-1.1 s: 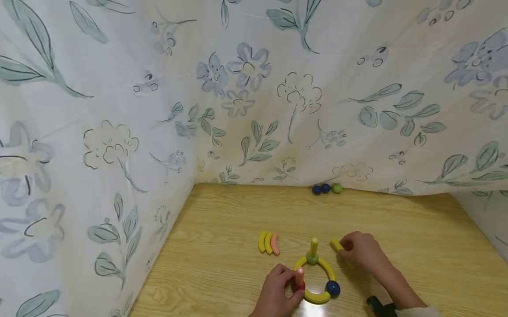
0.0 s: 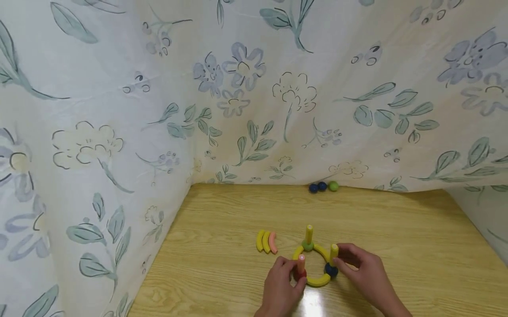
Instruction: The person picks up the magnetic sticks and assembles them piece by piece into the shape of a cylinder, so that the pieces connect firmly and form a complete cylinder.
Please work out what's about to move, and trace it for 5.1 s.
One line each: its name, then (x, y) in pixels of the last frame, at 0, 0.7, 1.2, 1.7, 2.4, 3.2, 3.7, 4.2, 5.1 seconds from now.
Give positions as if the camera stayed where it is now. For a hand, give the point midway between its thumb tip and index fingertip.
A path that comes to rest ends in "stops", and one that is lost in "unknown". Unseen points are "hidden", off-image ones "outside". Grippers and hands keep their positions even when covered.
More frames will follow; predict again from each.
magnetic ring base of yellow curved sticks and colored balls: (314, 266) (312, 267) (315, 263) (314, 264) (316, 264) (328, 264) (334, 266) stops
yellow curved magnetic stick: (317, 282) (315, 282) (319, 279) (317, 280) (319, 280) (331, 281) (339, 283) stops
pink straight magnetic stick: (301, 263) (300, 264) (303, 260) (302, 261) (303, 259) (316, 261) (324, 262) stops
yellow straight magnetic stick: (309, 235) (308, 236) (312, 233) (312, 234) (315, 234) (325, 234) (332, 235) stops
yellow straight magnetic stick: (333, 254) (332, 260) (336, 258) (335, 260) (337, 261) (350, 261) (358, 262) stops
left hand: (307, 277) (305, 276) (308, 272) (307, 275) (308, 272) (280, 238) (271, 201) (303, 185) (317, 188)
right hand: (334, 254) (332, 265) (335, 262) (333, 268) (333, 271) (348, 273) (355, 274) stops

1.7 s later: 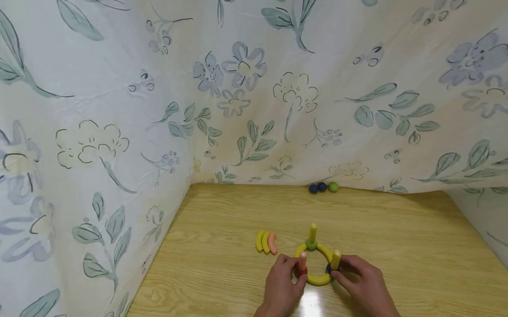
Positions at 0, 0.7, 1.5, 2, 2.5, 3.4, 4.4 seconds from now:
magnetic ring base of yellow curved sticks and colored balls: (314, 264) (317, 263) (328, 263) (334, 265) stops
yellow curved magnetic stick: (318, 280) (320, 279) (332, 280) (340, 282) stops
pink straight magnetic stick: (302, 261) (304, 259) (316, 261) (324, 262) stops
yellow straight magnetic stick: (313, 234) (315, 233) (325, 234) (333, 235) stops
yellow straight magnetic stick: (336, 260) (337, 260) (350, 260) (358, 261) stops
left hand: (308, 274) (308, 271) (281, 238) (271, 201) (303, 185) (317, 187) (323, 196)
right hand: (334, 268) (334, 271) (348, 272) (355, 273) stops

